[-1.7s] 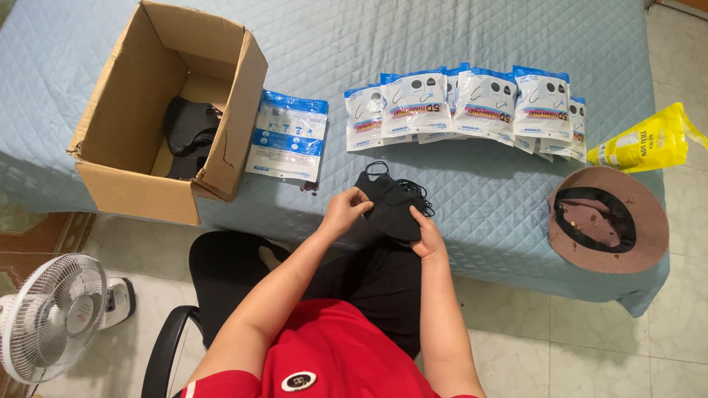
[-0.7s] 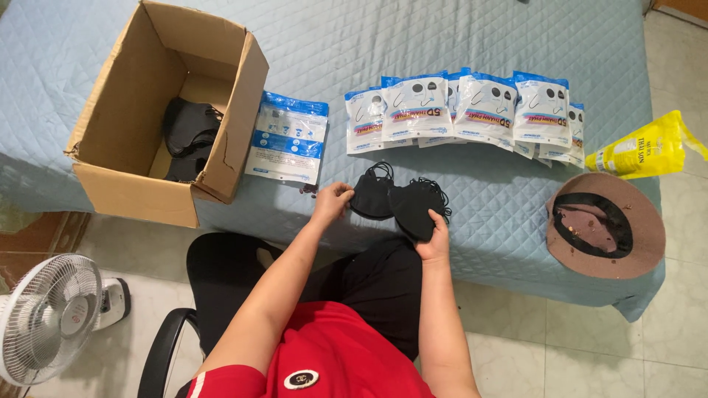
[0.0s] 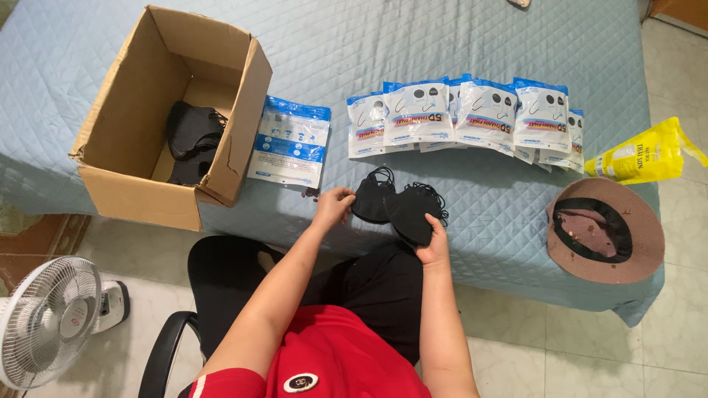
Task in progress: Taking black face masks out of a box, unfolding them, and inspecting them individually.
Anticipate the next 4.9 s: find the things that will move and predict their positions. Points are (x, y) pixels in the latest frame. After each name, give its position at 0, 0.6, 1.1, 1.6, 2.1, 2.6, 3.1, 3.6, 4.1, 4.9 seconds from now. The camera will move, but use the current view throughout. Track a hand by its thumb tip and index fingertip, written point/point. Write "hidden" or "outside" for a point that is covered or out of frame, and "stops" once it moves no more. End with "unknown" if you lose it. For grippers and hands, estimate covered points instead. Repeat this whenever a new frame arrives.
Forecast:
stack of black face masks: (414, 214) (406, 215) (401, 216) (402, 219) (403, 219) (432, 208) (424, 211) (422, 212) (419, 213) (413, 214)
black face mask: hidden hidden hidden (397, 218) (392, 212) (382, 191) (377, 198) stops
left hand: (354, 197)/(354, 195) (353, 197)/(354, 195) (354, 195)/(359, 189) (380, 212)/(376, 200) (372, 204)/(371, 202) (355, 180)/(358, 179) (353, 195)/(354, 190) stops
right hand: (424, 210)/(416, 206) (415, 213)/(410, 207) (410, 213)/(407, 209) (405, 214)/(404, 207) (405, 213)/(403, 208) (440, 208)/(432, 203) (435, 208)/(428, 204) (433, 209)/(426, 204) (429, 208)/(423, 205) (423, 208)/(417, 203)

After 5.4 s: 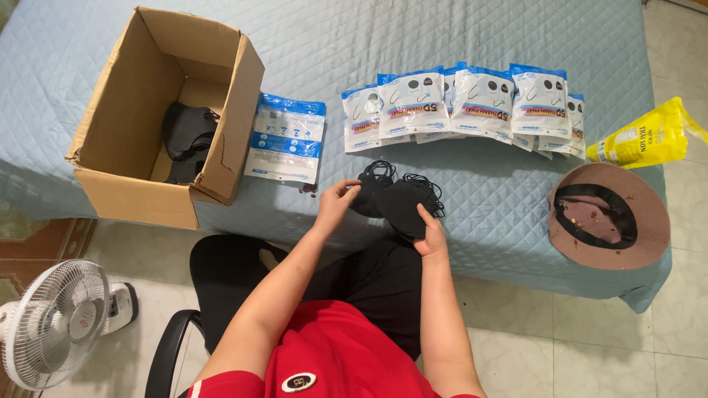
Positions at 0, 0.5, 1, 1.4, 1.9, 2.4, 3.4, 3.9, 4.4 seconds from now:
stack of black face masks: (407, 207) (406, 210) (427, 204) (425, 203) (423, 205) (422, 205) (420, 206) (420, 206) (411, 208)
black face mask: hidden (398, 206) (382, 181) (372, 192) stops
left hand: (358, 189)/(360, 182) (376, 197)/(377, 190) (357, 181)/(358, 177) (350, 194)/(350, 186) (351, 195)/(351, 187) (350, 195)/(351, 187) (350, 197)/(351, 188) (350, 197)/(350, 189) (350, 191)/(346, 181)
right hand: (416, 204)/(413, 199) (414, 201)/(410, 201) (442, 196)/(427, 193) (442, 198)/(429, 196) (438, 198)/(427, 196) (437, 198)/(425, 196) (435, 199)/(425, 196) (434, 200)/(424, 198) (425, 199)/(415, 198)

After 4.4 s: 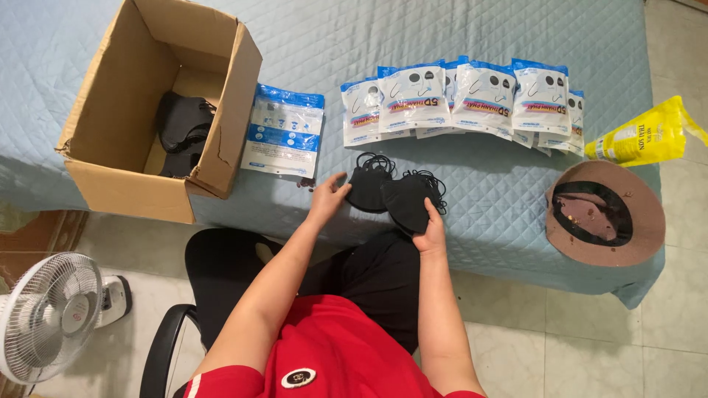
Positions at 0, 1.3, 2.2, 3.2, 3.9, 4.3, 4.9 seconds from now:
stack of black face masks: (410, 202) (402, 205) (433, 196) (421, 199) (420, 199) (418, 199) (408, 203)
black face mask: hidden (395, 203) (371, 181) stops
left hand: (349, 185)/(344, 175) (376, 199)/(366, 192) (348, 182)/(348, 177) stops
right hand: (424, 194)/(415, 193) (411, 198)/(406, 195) (446, 192)/(436, 188) (434, 193)/(424, 190) (433, 194)/(423, 190) (433, 192)/(423, 190) (418, 197)/(410, 194)

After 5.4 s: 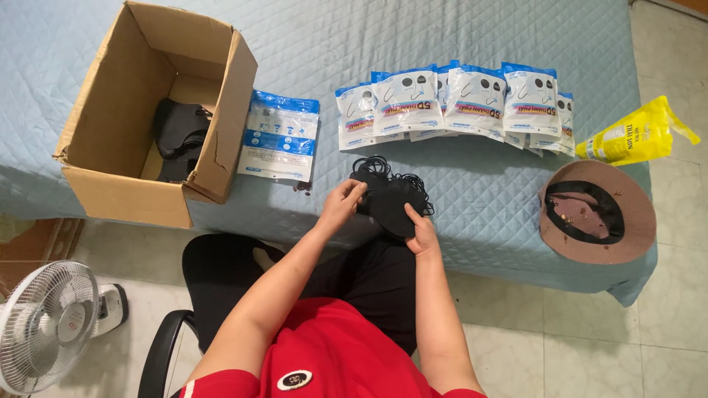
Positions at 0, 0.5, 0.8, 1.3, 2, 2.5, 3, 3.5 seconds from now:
stack of black face masks: (396, 207) (394, 209) (395, 210) (397, 211) (418, 202) (399, 208) stops
black face mask: hidden (390, 208) (390, 208) (384, 205) (366, 193) stops
left hand: (364, 185)/(366, 189) (367, 200)/(364, 199) (367, 197)/(366, 193) (364, 199)/(364, 196) (342, 192)/(343, 186) (350, 200)/(345, 184) (356, 217)/(350, 181) (359, 217)/(351, 181)
right hand: (404, 203)/(401, 199) (403, 202)/(400, 199) (404, 202)/(400, 198) (406, 201)/(402, 197) (431, 195)/(418, 194) (410, 200)/(405, 197) stops

